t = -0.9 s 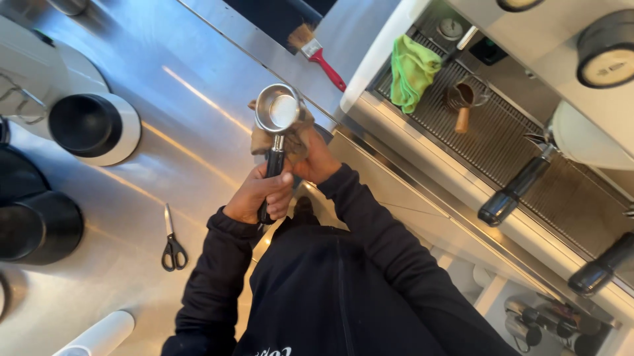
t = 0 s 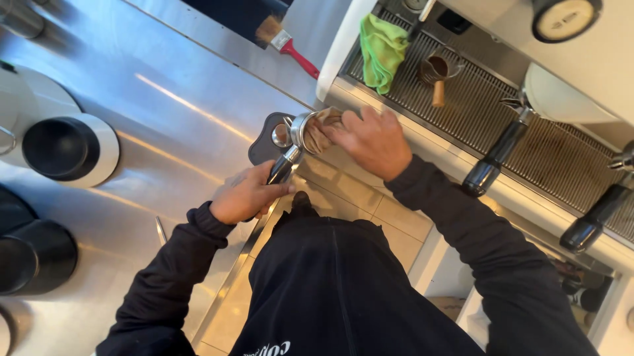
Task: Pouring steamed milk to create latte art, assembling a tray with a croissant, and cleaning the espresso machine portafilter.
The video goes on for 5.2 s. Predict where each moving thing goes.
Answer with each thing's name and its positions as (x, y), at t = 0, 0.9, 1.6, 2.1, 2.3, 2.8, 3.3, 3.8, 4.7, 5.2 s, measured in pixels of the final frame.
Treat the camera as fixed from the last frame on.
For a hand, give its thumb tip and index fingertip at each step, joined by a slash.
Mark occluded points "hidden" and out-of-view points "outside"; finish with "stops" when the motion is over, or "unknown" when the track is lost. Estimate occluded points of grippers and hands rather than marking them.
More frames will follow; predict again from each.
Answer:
steel portafilter with black handle: (296, 151) (345, 149) (630, 327) (590, 264) (585, 255) (581, 257) (578, 258) (589, 259) (605, 253) (605, 259)
brown cleaning cloth: (321, 131) hidden (474, 218) stops
left hand: (294, 191)/(283, 185) (351, 187)/(337, 187) outside/(574, 349) (587, 297)/(562, 290) (583, 283)/(555, 276) (579, 283)/(551, 278) (576, 282)/(544, 279) (578, 255)/(552, 279) (422, 249)/(409, 245) (419, 248)/(406, 247)
right hand: (339, 136)/(317, 122) (428, 184)/(442, 177) outside outside outside outside outside (572, 269)/(541, 257) (591, 255)/(589, 266) (579, 258)/(583, 262)

